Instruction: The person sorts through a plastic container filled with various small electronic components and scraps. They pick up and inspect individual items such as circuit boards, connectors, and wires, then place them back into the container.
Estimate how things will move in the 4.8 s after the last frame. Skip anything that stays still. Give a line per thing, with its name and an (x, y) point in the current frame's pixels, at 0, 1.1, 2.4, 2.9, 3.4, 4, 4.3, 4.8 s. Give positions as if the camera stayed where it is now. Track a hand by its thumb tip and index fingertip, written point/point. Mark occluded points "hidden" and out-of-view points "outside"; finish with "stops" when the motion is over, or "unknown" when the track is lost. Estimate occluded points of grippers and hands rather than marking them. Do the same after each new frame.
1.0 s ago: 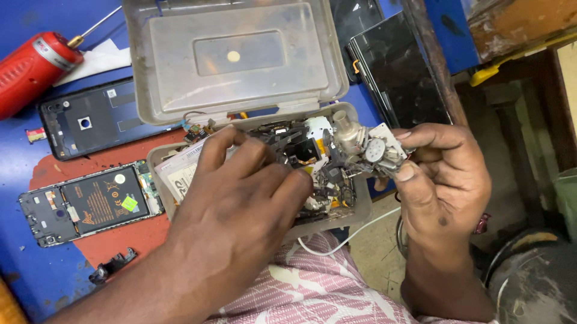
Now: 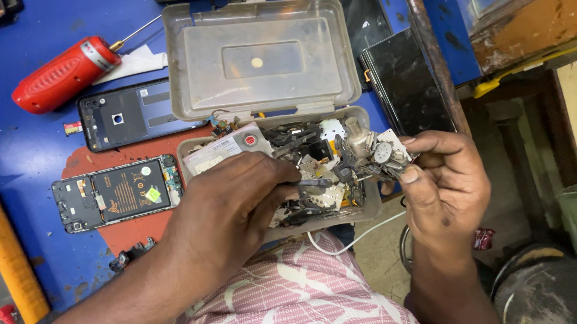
clump of metal components: (375, 151) (375, 151) (369, 148) (377, 146) (391, 145) (383, 149) (378, 150) (360, 164)
left hand: (289, 199)/(295, 173) (285, 190)/(296, 170) (306, 198)/(313, 177) (300, 179)/(307, 152) (294, 202)/(280, 198) (286, 214)/(292, 184) (251, 215)/(270, 181) (137, 231)/(154, 209)
right hand: (409, 169)/(416, 149) (408, 169)/(414, 149) (398, 155)/(405, 144) (406, 154)/(417, 142) (423, 158)/(429, 142) (419, 166)/(425, 150) (412, 167)/(420, 149) (398, 167)/(389, 145)

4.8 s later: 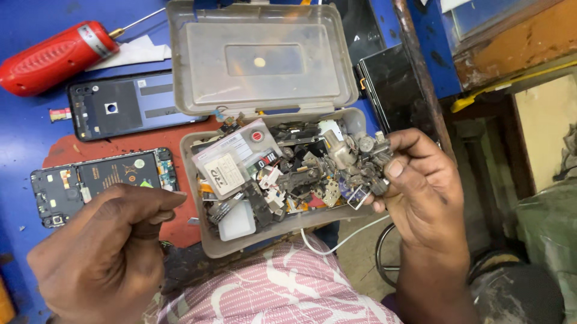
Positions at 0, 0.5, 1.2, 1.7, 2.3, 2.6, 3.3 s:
clump of metal components: (358, 162) (311, 161) stops
translucent plastic container lid: (261, 59) (261, 59) (273, 53) (281, 35) (282, 40) (283, 39) (290, 42)
memory card packet with red dot: (238, 157) (238, 157) (238, 157) (238, 157) (265, 164) (267, 166) (262, 171)
left hand: (141, 218)/(162, 195) (184, 215)/(176, 195) (203, 218)/(201, 145) (226, 177)/(231, 116) (250, 218)/(269, 175) (234, 205)/(253, 173) (223, 182)/(243, 152)
right hand: (396, 164)/(386, 145) (411, 101)/(407, 83) (360, 75)/(367, 29) (367, 69)/(384, 28) (368, 74)/(388, 26) (368, 73)/(391, 26) (383, 79)/(402, 45)

